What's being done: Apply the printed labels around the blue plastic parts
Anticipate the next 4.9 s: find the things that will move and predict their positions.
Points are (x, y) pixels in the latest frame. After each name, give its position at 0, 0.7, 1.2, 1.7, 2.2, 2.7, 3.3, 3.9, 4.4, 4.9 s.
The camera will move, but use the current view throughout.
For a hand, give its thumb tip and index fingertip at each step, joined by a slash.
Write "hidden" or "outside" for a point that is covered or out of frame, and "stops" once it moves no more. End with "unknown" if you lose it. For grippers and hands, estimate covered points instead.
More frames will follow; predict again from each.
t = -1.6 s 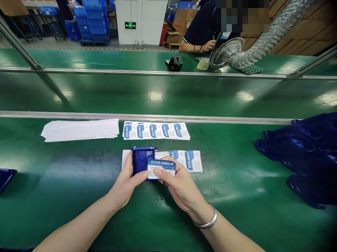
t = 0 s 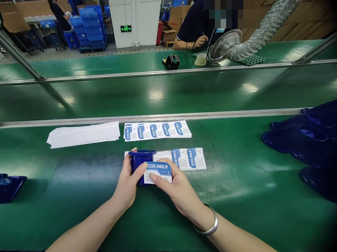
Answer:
blue plastic housing: (141, 167) (139, 162) (142, 163) (145, 168) (148, 173) (154, 177) (158, 174) (159, 172) (152, 186) (154, 181)
blue and white printed label: (158, 172) (154, 165) (157, 170) (155, 175) (151, 179) (151, 180) (155, 175) (156, 173) (147, 190) (151, 185)
left hand: (144, 161)/(138, 149) (141, 161)/(141, 150) (144, 166)/(145, 158) (142, 172)/(142, 163) (138, 173)/(143, 162) (146, 164)/(169, 176) (148, 165)/(157, 164) (166, 197)/(155, 162) (148, 166)/(155, 167) (151, 170)/(155, 164)
right hand: (151, 174)/(154, 167) (167, 159)/(164, 155) (168, 163)/(175, 175) (170, 162)/(177, 179) (167, 162)/(162, 165) (175, 159)/(158, 147) (172, 159)/(165, 148) (174, 158)/(166, 147) (168, 193)/(158, 163) (168, 177)/(162, 154)

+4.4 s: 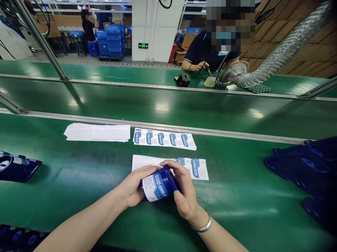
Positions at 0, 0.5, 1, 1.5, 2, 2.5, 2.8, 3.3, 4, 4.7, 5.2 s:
blue plastic housing: (160, 184) (162, 180) (163, 176) (165, 177) (163, 177) (162, 182) (161, 182) (161, 178) (159, 176) (165, 172) (87, 181)
blue and white printed label: (154, 188) (161, 184) (166, 179) (165, 177) (161, 176) (159, 183) (156, 187) (156, 179) (157, 177) (165, 172) hidden
left hand: (157, 167)/(162, 169) (160, 170)/(163, 167) (167, 185)/(163, 162) (157, 166)/(159, 168) (169, 192)/(162, 167) (158, 167)/(160, 170) (159, 169)/(160, 173) (167, 186)/(164, 169) (169, 183)/(164, 168) (170, 187)/(163, 161) (93, 180)/(90, 164)
right hand: (176, 191)/(169, 164) (176, 178)/(172, 158) (172, 169)/(170, 152) (171, 182)/(170, 158) (175, 176)/(175, 156) (170, 187)/(173, 162) (166, 181)/(167, 159) (171, 176)/(171, 157) (169, 169)/(167, 156) (180, 159)/(172, 153) (170, 167)/(161, 164)

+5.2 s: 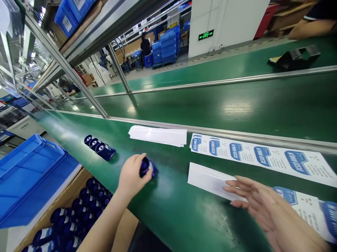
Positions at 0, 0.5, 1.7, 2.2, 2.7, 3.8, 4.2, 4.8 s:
blue plastic housing: (147, 169) (120, 154) stops
blue plastic housing: hidden hidden hidden (300, 191) (219, 178) (226, 182) stops
blue and white printed label: (299, 197) (299, 197) hidden (248, 150) (282, 188) (264, 200) stops
left hand: (150, 170)/(148, 156) (132, 152)/(123, 136) (248, 197)/(252, 163) unknown
right hand: (255, 188)/(234, 179) outside unknown

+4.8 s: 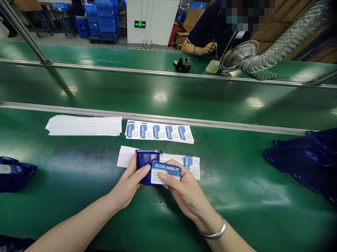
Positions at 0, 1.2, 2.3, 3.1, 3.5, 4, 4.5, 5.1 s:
blue plastic housing: (148, 167) (147, 167) (148, 166) (143, 167) (144, 162) (143, 162) (147, 171) (154, 174)
blue and white printed label: (166, 174) (166, 174) (166, 174) (161, 176) (162, 168) (160, 172) (155, 180) (150, 177)
left hand: (148, 164)/(147, 150) (156, 174)/(151, 153) (156, 174)/(151, 153) (148, 162)/(140, 147) (155, 174)/(139, 146) (148, 167)/(144, 151) (145, 175)/(145, 156) (145, 159)/(166, 170)
right hand: (161, 172)/(166, 175) (160, 172)/(166, 175) (162, 172)/(165, 173) (160, 174)/(161, 175) (172, 164)/(164, 165) (175, 165)/(181, 177) (171, 167)/(176, 183) (187, 160)/(173, 145)

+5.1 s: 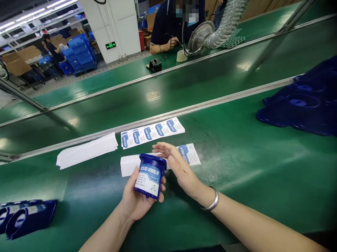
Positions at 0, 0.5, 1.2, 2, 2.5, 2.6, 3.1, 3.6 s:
blue plastic housing: (151, 176) (156, 173) (156, 170) (152, 177) (151, 185) (151, 185) (152, 177) (150, 184)
blue and white printed label: (148, 179) (153, 174) (154, 173) (148, 179) (145, 190) (145, 190) (148, 181) (146, 190)
left hand: (139, 165)/(160, 169) (144, 166)/(159, 168) (161, 185)/(153, 161) (155, 179)/(152, 165) (145, 169)/(150, 170) (146, 169)/(150, 170) (165, 186)/(151, 165) (148, 170)/(151, 167)
right hand: (168, 155)/(158, 145) (164, 155)/(157, 149) (164, 158)/(160, 146) (163, 173)/(152, 157) (159, 188)/(148, 168) (157, 190)/(146, 169) (161, 173)/(150, 159) (158, 183)/(147, 168)

